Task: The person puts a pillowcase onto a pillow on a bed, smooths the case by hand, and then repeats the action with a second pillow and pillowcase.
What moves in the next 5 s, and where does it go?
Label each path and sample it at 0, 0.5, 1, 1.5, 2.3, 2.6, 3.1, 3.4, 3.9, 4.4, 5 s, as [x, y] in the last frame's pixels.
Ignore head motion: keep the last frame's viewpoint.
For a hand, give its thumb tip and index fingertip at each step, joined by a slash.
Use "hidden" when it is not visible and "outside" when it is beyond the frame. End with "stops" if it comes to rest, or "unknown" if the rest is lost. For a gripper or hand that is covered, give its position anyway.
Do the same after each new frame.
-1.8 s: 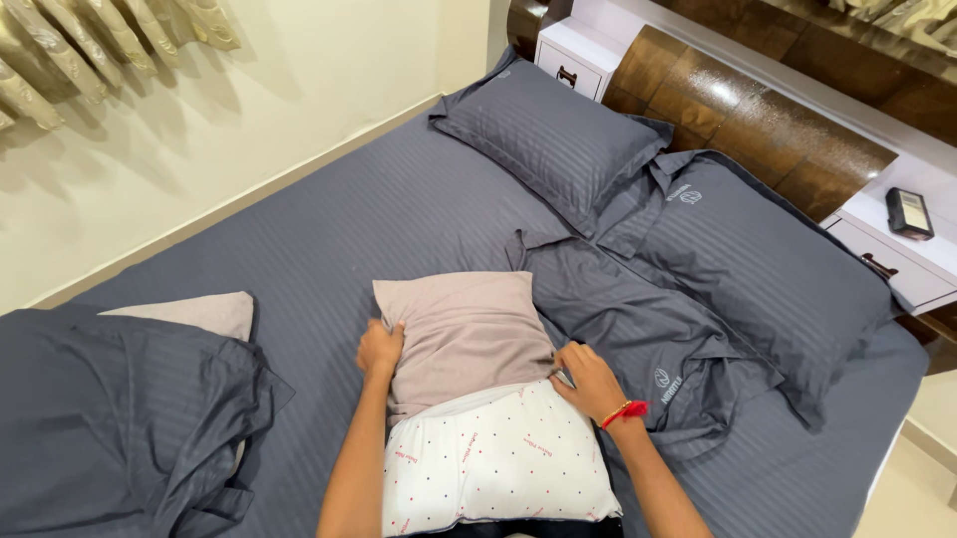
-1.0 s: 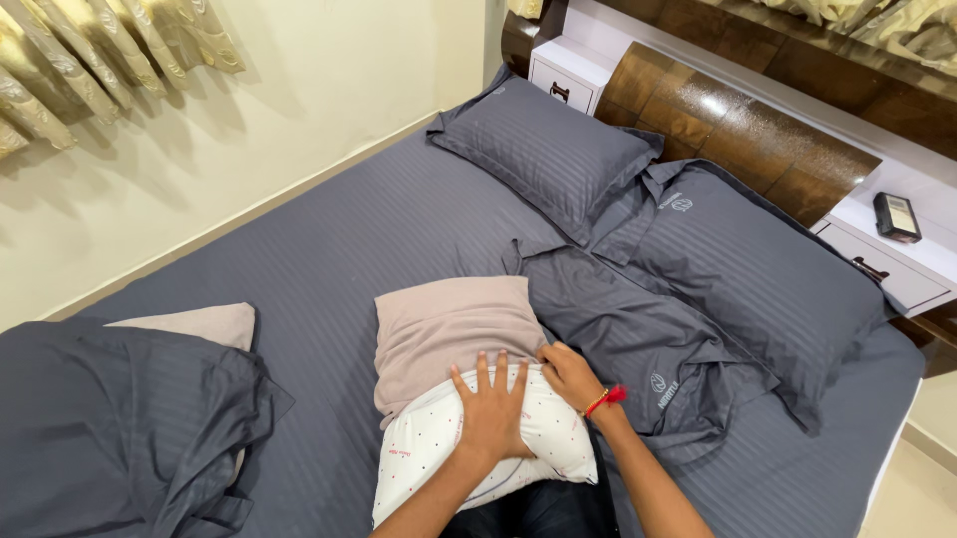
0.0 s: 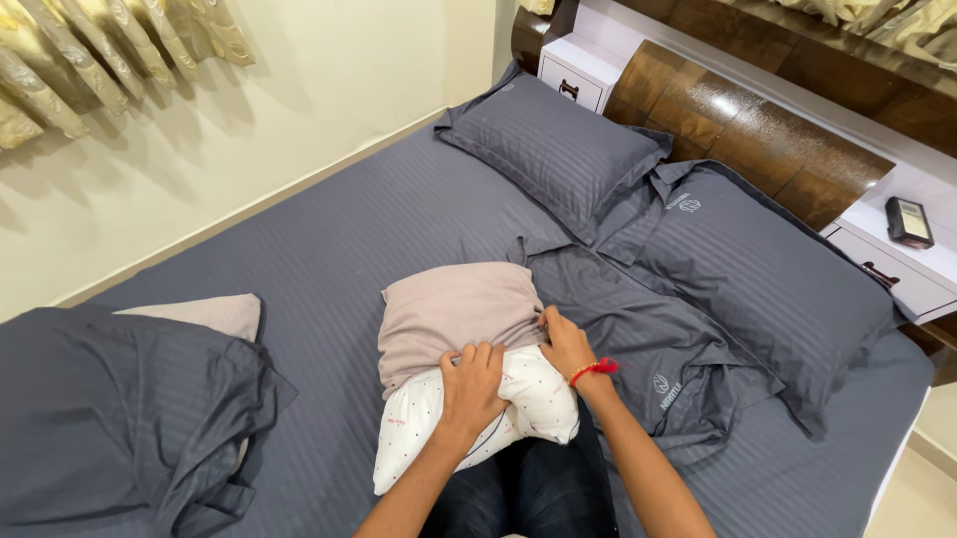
white dotted pillow: [471, 411] [467, 418] [461, 396] [452, 381] [489, 406] [480, 397] [479, 354] [495, 375] [491, 367] [474, 338] [469, 378]
beige zippered pillowcase: [458, 315] [459, 319] [459, 306] [461, 296] [470, 311] [467, 307] [455, 291] [462, 295] [455, 294] [439, 236] [445, 279]
left hand: [512, 392]/[503, 350] [539, 455]/[536, 359] [529, 380]/[515, 341] [505, 362]/[494, 318] [567, 434]/[559, 351] [545, 389]/[544, 336] [548, 340]/[528, 289] [559, 357]/[536, 309] [537, 342]/[527, 306] [459, 346]/[418, 339] [426, 355]/[417, 342]
right hand: [542, 344]/[547, 324] [538, 333]/[541, 324] [543, 335]/[546, 316] [546, 361]/[549, 338] [566, 377]/[564, 366] [567, 367]/[563, 355] [581, 396]/[590, 359] [595, 361]/[590, 357] [549, 342]/[556, 328] [453, 273]/[446, 259] [483, 326]/[486, 317]

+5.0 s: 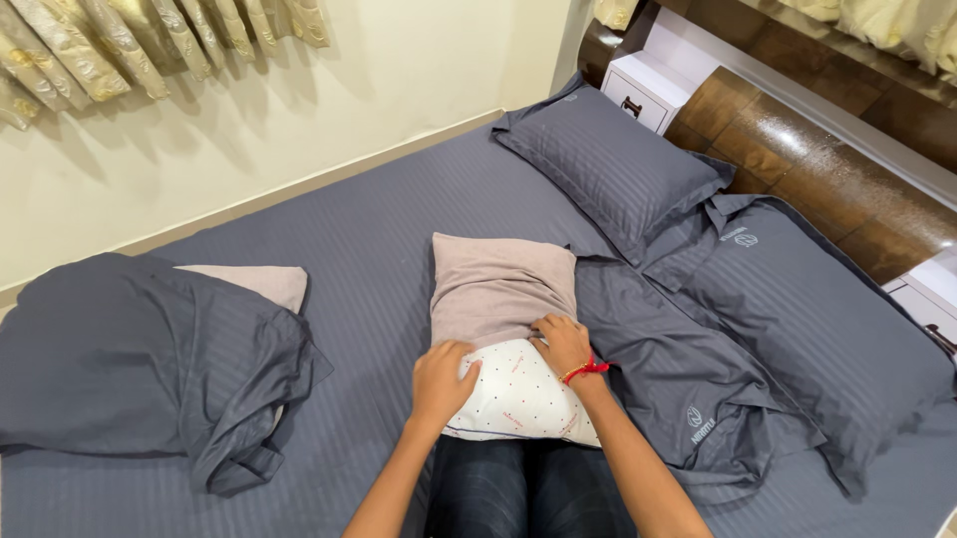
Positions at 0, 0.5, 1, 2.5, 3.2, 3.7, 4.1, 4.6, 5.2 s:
white dotted pillow: [513, 392] [517, 399] [512, 391] [527, 421] [520, 416] [523, 378] [532, 423] [525, 401] [528, 420]
beige zippered pillowcase: [502, 288] [508, 292] [508, 288] [512, 312] [514, 316] [522, 299] [514, 319] [529, 312] [530, 325]
left hand: [476, 362]/[469, 347] [488, 351]/[477, 349] [473, 342]/[475, 339] [449, 387]/[449, 367] [437, 395]/[433, 365] [433, 377]/[436, 339] [530, 473]/[547, 391] [537, 380]/[547, 341] [520, 402]/[513, 378]
right hand: [532, 341]/[535, 332] [525, 362]/[531, 345] [526, 343]/[528, 338] [600, 389]/[614, 375] [602, 394]/[601, 370] [616, 380]/[623, 358] [612, 390]/[614, 378] [621, 437]/[626, 406] [595, 422]/[595, 410]

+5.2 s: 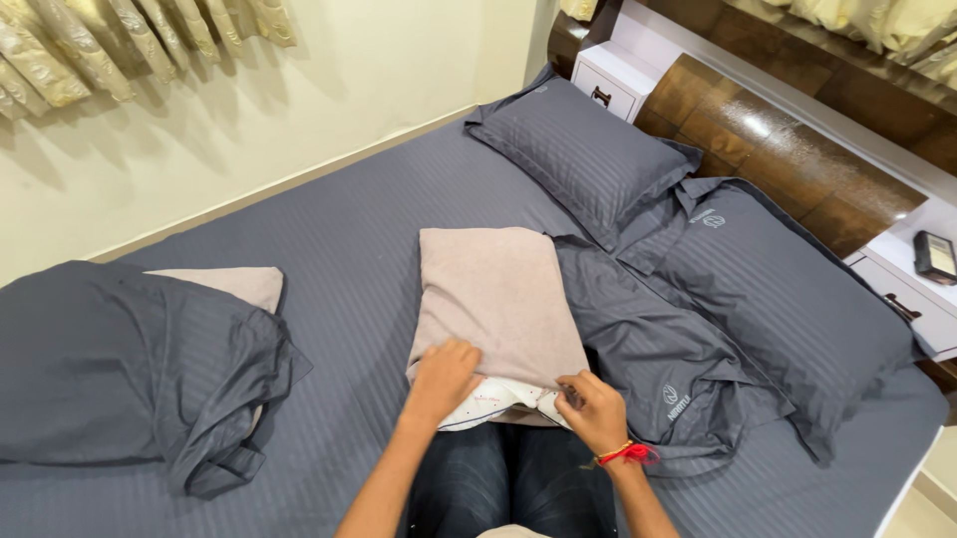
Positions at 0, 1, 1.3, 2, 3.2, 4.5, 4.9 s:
white dotted pillow: [496, 399] [438, 411] [449, 411] [470, 418] [466, 244] [472, 341] [490, 376]
beige zippered pillowcase: [493, 306] [476, 312] [476, 317] [484, 324] [466, 204] [460, 260] [471, 286]
left hand: [487, 382]/[480, 359] [383, 399]/[376, 378] [392, 410]/[387, 378] [415, 407]/[416, 395] [369, 238]/[372, 198] [387, 347]/[378, 326] [404, 392]/[396, 381]
right hand: [560, 395]/[561, 384] [478, 407]/[474, 366] [508, 402]/[507, 362] [531, 413]/[531, 385] [575, 247]/[570, 211] [564, 327]/[566, 315] [577, 359]/[581, 352]

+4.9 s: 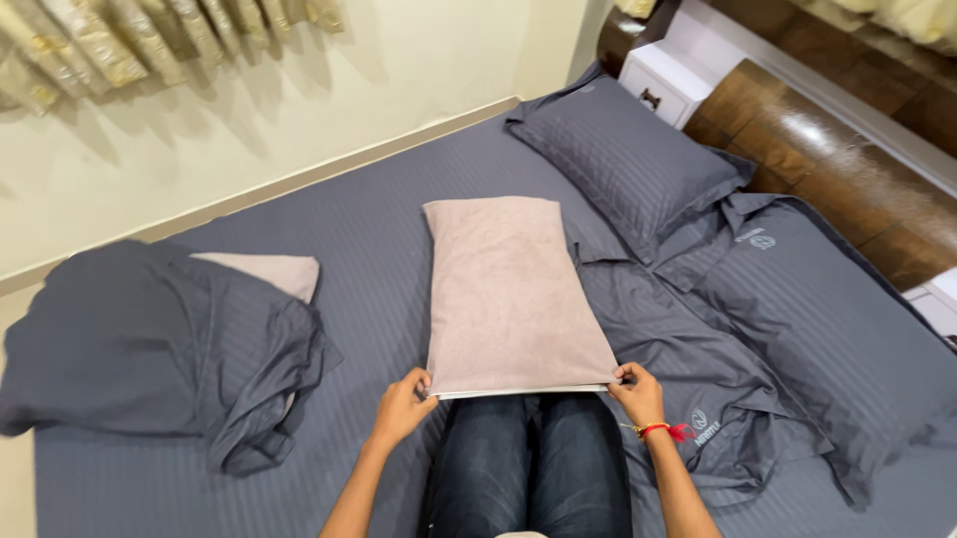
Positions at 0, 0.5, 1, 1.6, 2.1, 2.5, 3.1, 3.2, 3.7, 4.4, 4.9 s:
white dotted pillow: [520, 392] [520, 397] [534, 394] [541, 393] [535, 394] hidden hidden hidden hidden hidden hidden
beige zippered pillowcase: [508, 296] [498, 298] [491, 294] [489, 292] [493, 288] [487, 290] [510, 282] [507, 282] [542, 324] [544, 338] [544, 338]
dark gray striped pillowcase: [680, 366] [680, 366] [680, 366] [680, 366] [680, 366] [680, 366] [680, 366] [680, 366] [680, 366] [680, 366] [612, 325]
left hand: [432, 399]/[425, 387] [435, 404]/[426, 388] [419, 404]/[415, 395] [422, 377]/[424, 391] [457, 378]/[459, 397] [426, 374]/[429, 394] [511, 391]/[514, 381] [499, 381]/[498, 377] [543, 411]/[531, 396] [531, 407]/[512, 347] [591, 386]/[562, 324]
right hand: [612, 382]/[616, 375] [492, 415]/[480, 417] [439, 399]/[437, 413] [452, 396]/[458, 399] [460, 400]/[468, 406] [525, 396]/[531, 406] [547, 397]/[552, 402] [581, 400]/[588, 409] [641, 374]/[642, 377] [627, 409]/[635, 398] [653, 328]/[655, 304]

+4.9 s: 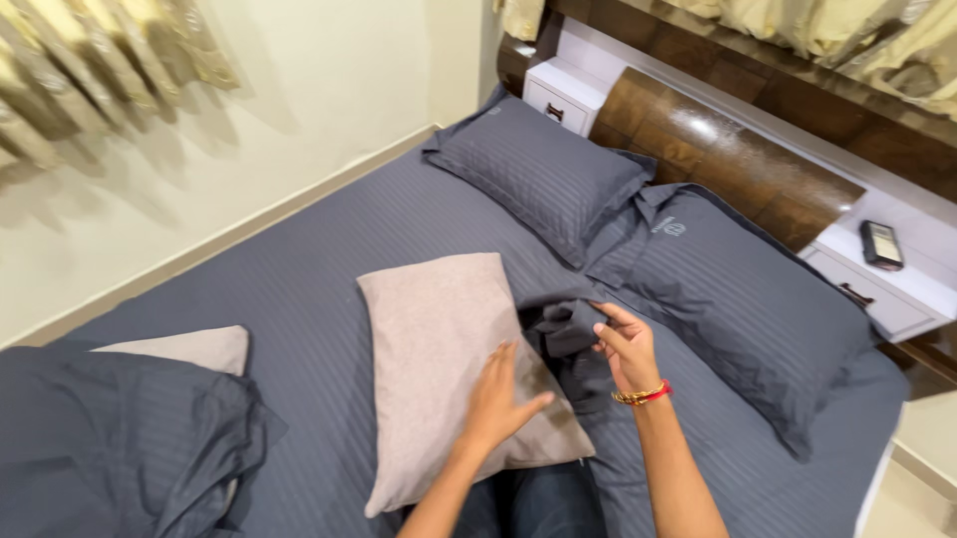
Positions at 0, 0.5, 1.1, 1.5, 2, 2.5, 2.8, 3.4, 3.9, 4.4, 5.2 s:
beige zippered pillowcase: [452, 377] [452, 377] [452, 377] [452, 377] [452, 377] [452, 377] [452, 377] [452, 377] [452, 377] [452, 377] [434, 277]
dark gray striped pillowcase: [565, 332] [544, 340] [524, 298] [490, 349] [478, 347] [455, 206] [416, 140] [456, 322] [471, 274] [458, 270] [456, 256]
left hand: [548, 395]/[511, 341] [532, 339]/[514, 314] [452, 232]/[452, 241] [457, 349]/[419, 310] [346, 313]/[349, 304] [337, 167]/[333, 151] [338, 210]/[319, 187] [409, 386]/[400, 365] [380, 255]/[380, 220] [414, 309]/[411, 297] [422, 292]/[402, 292]
right hand: [597, 328]/[595, 305] [555, 344]/[556, 304] [585, 309]/[586, 303] [507, 322]/[502, 326] [571, 331]/[557, 304] [541, 156]/[519, 151] [528, 181]/[521, 174] [555, 359]/[553, 341] [591, 254]/[587, 240] [472, 340]/[476, 328] [453, 331]/[472, 306]

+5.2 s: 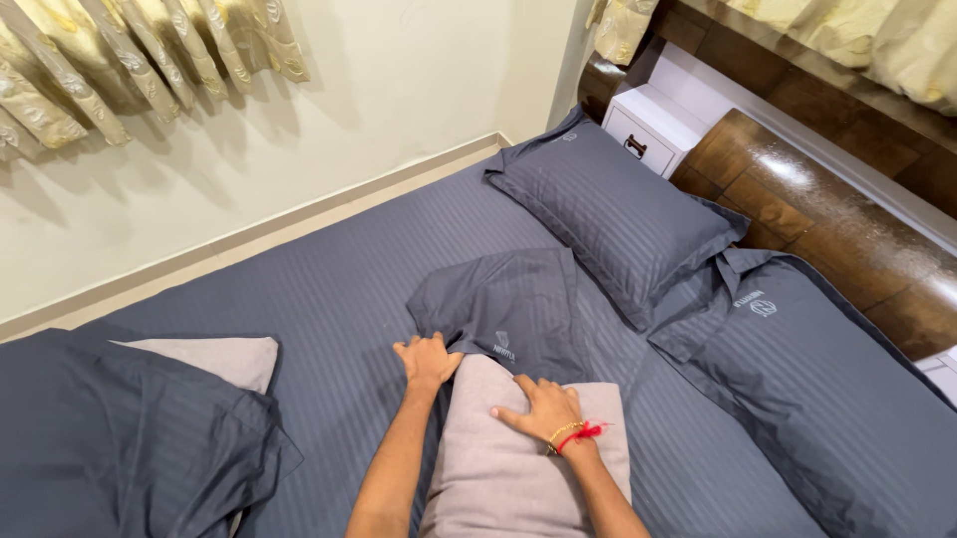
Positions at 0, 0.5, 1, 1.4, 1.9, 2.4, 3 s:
beige zippered pillowcase: [516, 463] [519, 477] [514, 470] [511, 467] [547, 478] [543, 479] [538, 454]
dark gray striped pillowcase: [501, 306] [502, 317] [497, 318] [494, 327] [508, 332] [500, 340] [499, 324]
left hand: [460, 347]/[437, 341] [468, 397]/[454, 413] [476, 399]/[469, 394] [468, 404]/[461, 404] [540, 400]/[519, 373] [557, 412]/[539, 393] [531, 377]/[534, 367]
right hand: [493, 416]/[518, 382] [510, 399]/[524, 379] [487, 392]/[495, 365] [529, 350]/[525, 341] [604, 389]/[605, 372] [600, 393]/[601, 391] [607, 401]/[617, 395]

